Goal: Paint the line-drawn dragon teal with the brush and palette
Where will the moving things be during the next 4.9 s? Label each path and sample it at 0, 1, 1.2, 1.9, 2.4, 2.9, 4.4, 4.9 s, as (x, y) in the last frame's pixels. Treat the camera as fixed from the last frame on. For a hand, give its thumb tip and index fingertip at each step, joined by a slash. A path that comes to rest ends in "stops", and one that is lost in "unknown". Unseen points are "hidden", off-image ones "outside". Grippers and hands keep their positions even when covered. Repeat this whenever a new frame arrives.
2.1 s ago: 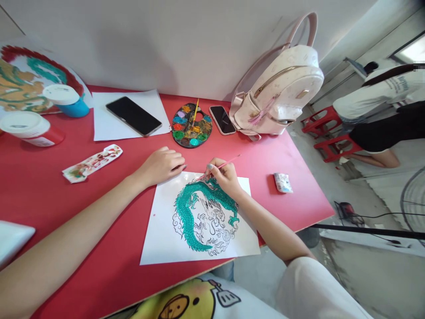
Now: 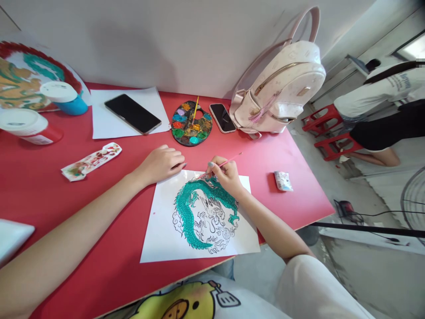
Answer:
pink paintbrush: (220, 166) (223, 164) (223, 164) (223, 162) (223, 163) (224, 163) (232, 146) (218, 152)
right hand: (210, 160)/(208, 173) (211, 159)/(210, 173) (212, 159)/(210, 173) (213, 157)/(212, 171) (213, 158)/(211, 171) (213, 158)/(211, 171) (230, 142)/(225, 145) (217, 152)/(210, 152)

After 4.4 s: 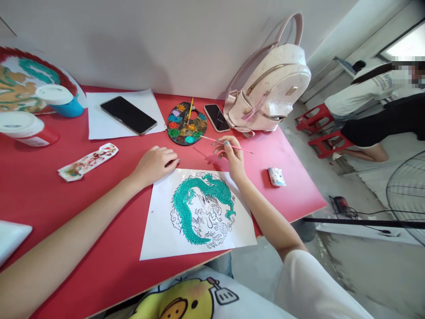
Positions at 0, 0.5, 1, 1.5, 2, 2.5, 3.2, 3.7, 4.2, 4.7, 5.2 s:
pink paintbrush: (226, 144) (213, 151) (214, 151) (217, 150) (206, 178) (207, 178) (206, 179) (206, 178) (204, 180) (207, 170) (202, 176)
right hand: (224, 140)/(220, 143) (212, 150)/(205, 151) (213, 152)/(209, 151) (215, 149)/(211, 150) (210, 168)/(206, 181) (203, 176)/(201, 187) (200, 177)/(200, 189) (201, 176)/(200, 188) (200, 175)/(199, 187) (202, 167)/(201, 180) (197, 172)/(197, 183)

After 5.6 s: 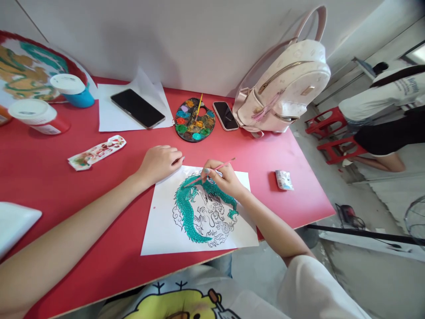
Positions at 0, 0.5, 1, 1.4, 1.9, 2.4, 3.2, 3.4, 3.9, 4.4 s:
pink paintbrush: (209, 173) (213, 169) (208, 175) (211, 170) (213, 169) (213, 169) (232, 141) (225, 144) (222, 145) (226, 144)
left hand: (180, 157)/(173, 166) (180, 157)/(173, 166) (181, 157)/(174, 166) (180, 158)/(174, 166) (180, 158)/(173, 166) (181, 157)/(174, 166) (183, 170)/(181, 164) (184, 173)/(184, 166) stops
right hand: (205, 168)/(203, 180) (207, 166)/(204, 178) (206, 168)/(203, 180) (205, 168)/(203, 180) (210, 163)/(204, 176) (211, 162)/(206, 175) (235, 137)/(229, 143) (225, 143)/(216, 142) (224, 144)/(212, 144) (230, 140)/(218, 145)

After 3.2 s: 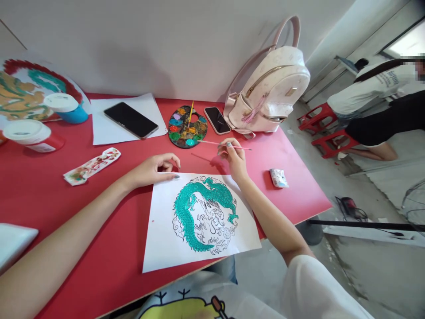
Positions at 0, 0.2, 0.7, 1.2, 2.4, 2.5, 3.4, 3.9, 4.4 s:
pink paintbrush: (224, 145) (217, 148) (215, 150) (218, 148) (219, 164) (218, 165) (219, 148) (214, 153) (219, 148)
right hand: (226, 142)/(221, 147) (218, 147)/(209, 148) (216, 149)/(206, 150) (221, 145)/(211, 150) (210, 159)/(208, 176) (209, 160)/(207, 177) (219, 145)/(214, 151) (210, 152)/(203, 153) (222, 144)/(216, 150)

